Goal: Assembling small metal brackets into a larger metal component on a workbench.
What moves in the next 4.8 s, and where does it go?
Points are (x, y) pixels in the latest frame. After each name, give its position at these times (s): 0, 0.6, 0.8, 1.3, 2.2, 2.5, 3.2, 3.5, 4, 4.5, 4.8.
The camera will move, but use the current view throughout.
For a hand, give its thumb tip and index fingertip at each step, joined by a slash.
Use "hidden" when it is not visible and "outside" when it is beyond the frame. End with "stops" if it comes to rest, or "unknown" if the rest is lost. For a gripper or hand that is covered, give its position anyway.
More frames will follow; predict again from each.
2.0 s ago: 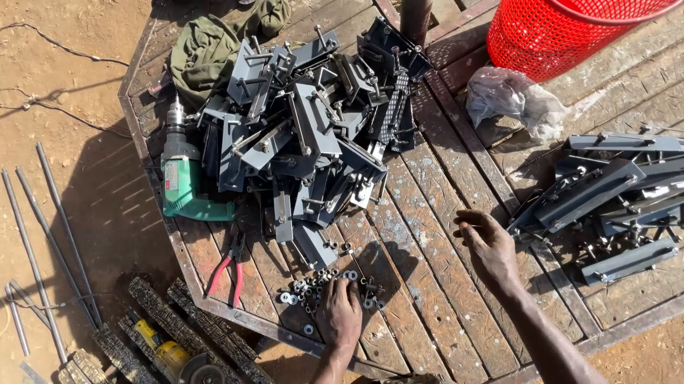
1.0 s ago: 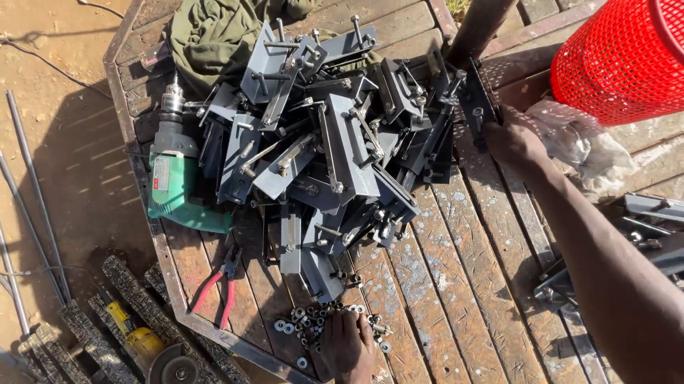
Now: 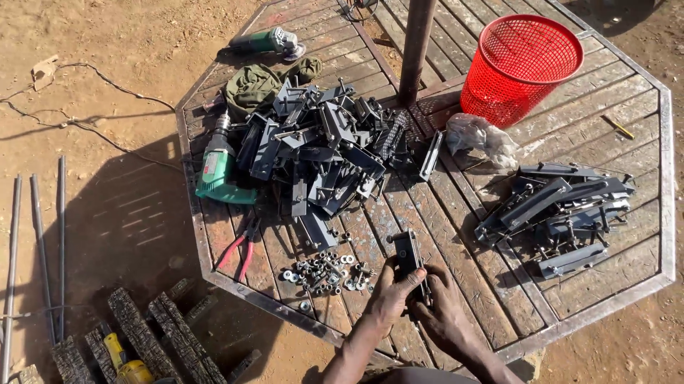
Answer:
dark gray metal bracket with bolts: (411, 269) (416, 295) (426, 289) (433, 309) (424, 323) (426, 323) (436, 301) (440, 301) (442, 296) stops
left hand: (421, 274)/(387, 264) (417, 292)/(428, 272) (434, 299)/(419, 272) (412, 288)/(395, 270) (398, 307)/(407, 296) (390, 306)/(410, 289) (408, 320)/(425, 321) (411, 325)/(429, 322) (405, 317)/(417, 303) (405, 320)/(411, 316) (422, 316)/(422, 306)
right hand: (414, 302)/(422, 271) (445, 266)/(415, 255) (430, 268)/(408, 268) (421, 282)/(420, 280) (408, 294)/(412, 291) (403, 284)/(415, 289) (418, 269)/(435, 277) (423, 271)/(434, 272) (429, 267)/(437, 271) (428, 262)/(444, 271) (425, 265)/(442, 275)

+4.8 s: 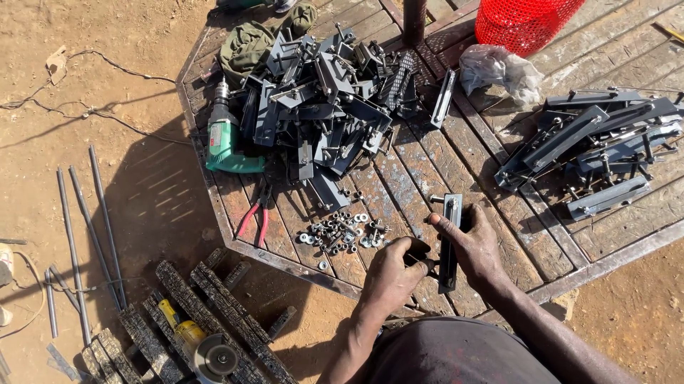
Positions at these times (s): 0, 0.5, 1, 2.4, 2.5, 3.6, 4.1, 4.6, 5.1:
dark gray metal bracket with bolts: (450, 242) (448, 241) (447, 239) (447, 254) (446, 255) (443, 255) (464, 237) (477, 240) (467, 251)
left hand: (429, 264)/(430, 254) (415, 273)/(410, 272) (424, 263)/(421, 272) (420, 213)/(420, 209) (418, 213)/(418, 208) (410, 214)/(418, 221) (447, 274)/(441, 276) (440, 284)/(450, 287) (436, 292)/(438, 289)
right hand: (430, 213)/(452, 222) (432, 214)/(451, 222) (432, 212)/(447, 217) (445, 210)/(424, 235) (447, 210)/(425, 236) (440, 211)/(426, 233) (485, 194)/(450, 214) (507, 200)/(466, 224) (494, 211)/(458, 228)

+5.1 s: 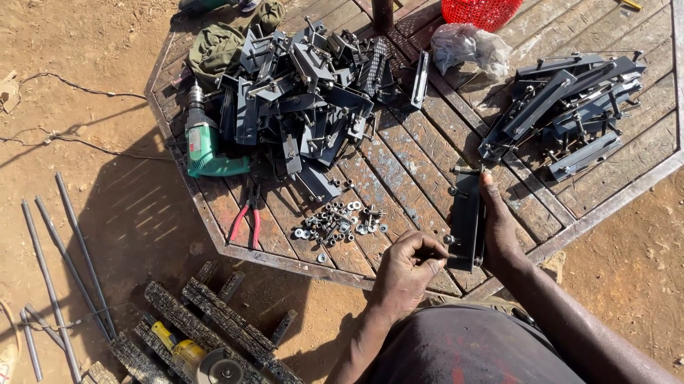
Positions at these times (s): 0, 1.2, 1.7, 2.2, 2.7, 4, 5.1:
dark gray metal bracket with bolts: (466, 220) (437, 230) (446, 243) (454, 248) (530, 146) stops
left hand: (442, 261)/(445, 258) (403, 284)/(393, 271) (414, 299)/(405, 275) (418, 270)/(405, 260) (362, 240)/(360, 235) (367, 294)/(371, 302) (355, 200)/(355, 199)
right hand: (488, 175)/(455, 198) (436, 197)/(410, 223) (456, 209)/(423, 233) (472, 205)/(446, 231) (589, 125)/(587, 125) (507, 195)/(498, 193) (418, 183)/(414, 174)

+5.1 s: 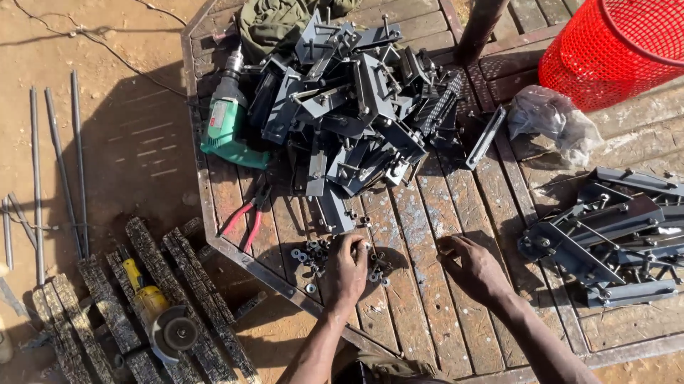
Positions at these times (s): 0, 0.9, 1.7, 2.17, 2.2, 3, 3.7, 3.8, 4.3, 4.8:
dark gray metal bracket with bolts: (373, 86) (373, 86) (386, 89) (422, 166) (422, 176) (447, 298) (442, 315) stops
left hand: (365, 245)/(365, 243) (324, 248)/(319, 235) (324, 246)/(319, 233) (324, 248)/(321, 235) (325, 248)/(322, 235) (424, 260)/(416, 256) (423, 280)/(423, 280) (422, 281)/(421, 286) (423, 274)/(417, 275) (427, 278)/(423, 278)
right hand: (439, 259)/(438, 246) (385, 199)/(383, 192) (383, 82)/(385, 76) (443, 129)/(403, 139) (446, 136)/(404, 149) (449, 261)/(425, 273) (432, 288)/(418, 277) (428, 291)/(416, 291) (435, 287)/(420, 275) (432, 289)/(420, 276)

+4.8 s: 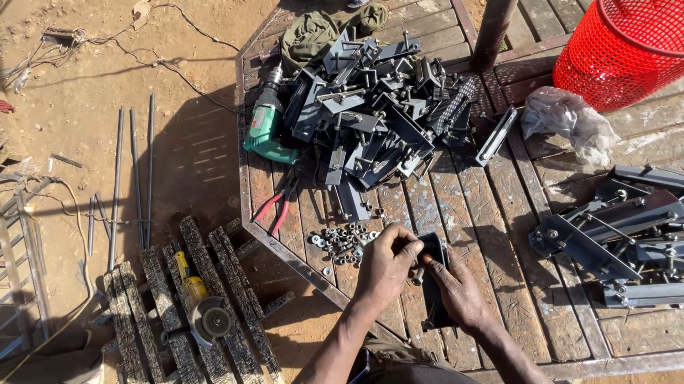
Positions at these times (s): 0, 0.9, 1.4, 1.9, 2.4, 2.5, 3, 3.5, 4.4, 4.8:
dark gray metal bracket with bolts: (435, 281) (435, 277) (438, 276) (455, 260) (468, 255) (468, 257) (468, 247) stops
left hand: (421, 245)/(417, 245) (416, 250)/(419, 248) (423, 244)/(422, 241) (425, 282)/(406, 266) (440, 285)/(430, 272) (426, 296)/(435, 296) (422, 282)/(434, 271) (415, 276)/(432, 269) (413, 274)/(426, 262) (416, 265)/(429, 256)
right hand: (427, 257)/(419, 249) (429, 255)/(422, 252) (432, 253)/(424, 248) (459, 233)/(452, 235) (475, 227)/(466, 231) (473, 229)/(467, 234) (471, 221)/(466, 225) (464, 219)/(461, 228) (464, 221)/(460, 228) (465, 225)/(462, 233)

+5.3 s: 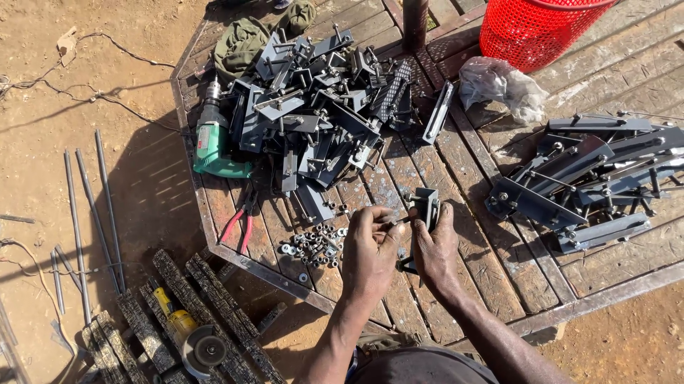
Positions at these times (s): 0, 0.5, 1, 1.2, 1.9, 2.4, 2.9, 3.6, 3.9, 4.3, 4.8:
dark gray metal bracket with bolts: (422, 229) (423, 230) (426, 229) (427, 230) (441, 221) (442, 222) (453, 225) (604, 244) (675, 201) (679, 194) (633, 171)
left hand: (392, 227)/(389, 215) (385, 242)/(411, 221) (382, 241)/(399, 210) (379, 245)/(400, 220) (395, 267)/(419, 254) (396, 258)/(418, 251) (397, 265)/(413, 236) (407, 258)/(425, 256) (407, 254)/(421, 249) (397, 261)/(409, 257) (379, 245)/(391, 239)
right hand: (414, 214)/(428, 217) (417, 224)/(428, 217) (416, 212)/(431, 217) (417, 212)/(431, 217) (436, 206)/(447, 202) (435, 206)/(448, 200) (444, 213)/(454, 201) (586, 223)/(602, 243) outside (655, 201)/(661, 204) (426, 142)/(448, 133)

